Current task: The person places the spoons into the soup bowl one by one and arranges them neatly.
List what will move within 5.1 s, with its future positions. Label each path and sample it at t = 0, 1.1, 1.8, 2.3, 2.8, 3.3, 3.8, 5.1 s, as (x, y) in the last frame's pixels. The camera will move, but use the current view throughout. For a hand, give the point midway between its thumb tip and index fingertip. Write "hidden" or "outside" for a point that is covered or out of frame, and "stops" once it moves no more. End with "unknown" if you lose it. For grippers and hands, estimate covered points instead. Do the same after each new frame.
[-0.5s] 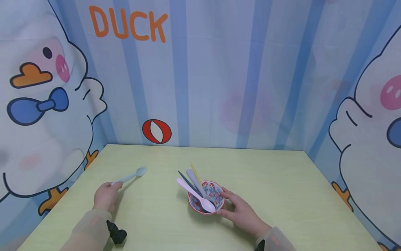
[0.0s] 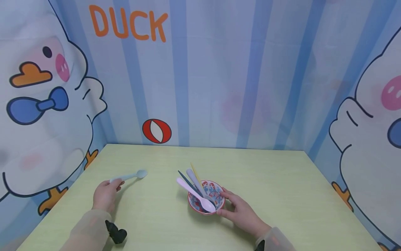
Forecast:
light blue plastic spoon: (129, 176) (139, 181) (152, 184) (162, 184) (173, 187) (180, 191) (188, 194) (194, 200)
left hand: (126, 175) (132, 174) (145, 173) (154, 173) (163, 175) (171, 180) (177, 184) (182, 190)

